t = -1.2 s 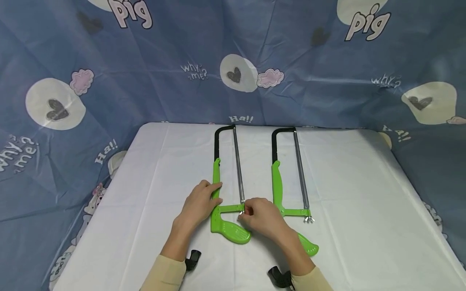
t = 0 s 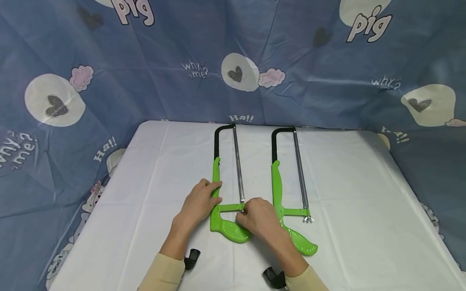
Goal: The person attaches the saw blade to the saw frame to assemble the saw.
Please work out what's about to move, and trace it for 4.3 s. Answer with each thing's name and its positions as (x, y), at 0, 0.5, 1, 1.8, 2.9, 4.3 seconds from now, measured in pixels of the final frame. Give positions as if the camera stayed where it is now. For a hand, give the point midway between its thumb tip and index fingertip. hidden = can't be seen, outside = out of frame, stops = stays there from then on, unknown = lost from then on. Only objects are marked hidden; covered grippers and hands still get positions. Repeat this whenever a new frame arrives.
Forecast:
silver wing nut: (243, 213) (244, 212) (243, 211) (242, 207) (245, 204) (241, 202)
right hand: (241, 218) (241, 217) (243, 219) (240, 213) (240, 206) (238, 203)

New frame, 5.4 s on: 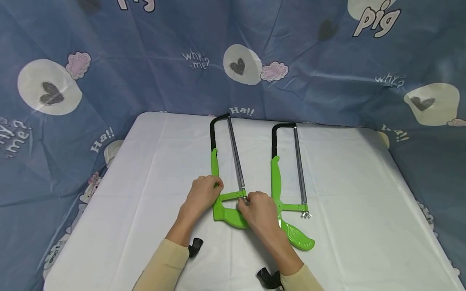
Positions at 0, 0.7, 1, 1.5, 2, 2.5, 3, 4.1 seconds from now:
right hand: (240, 205) (239, 206) (240, 205) (237, 202) stops

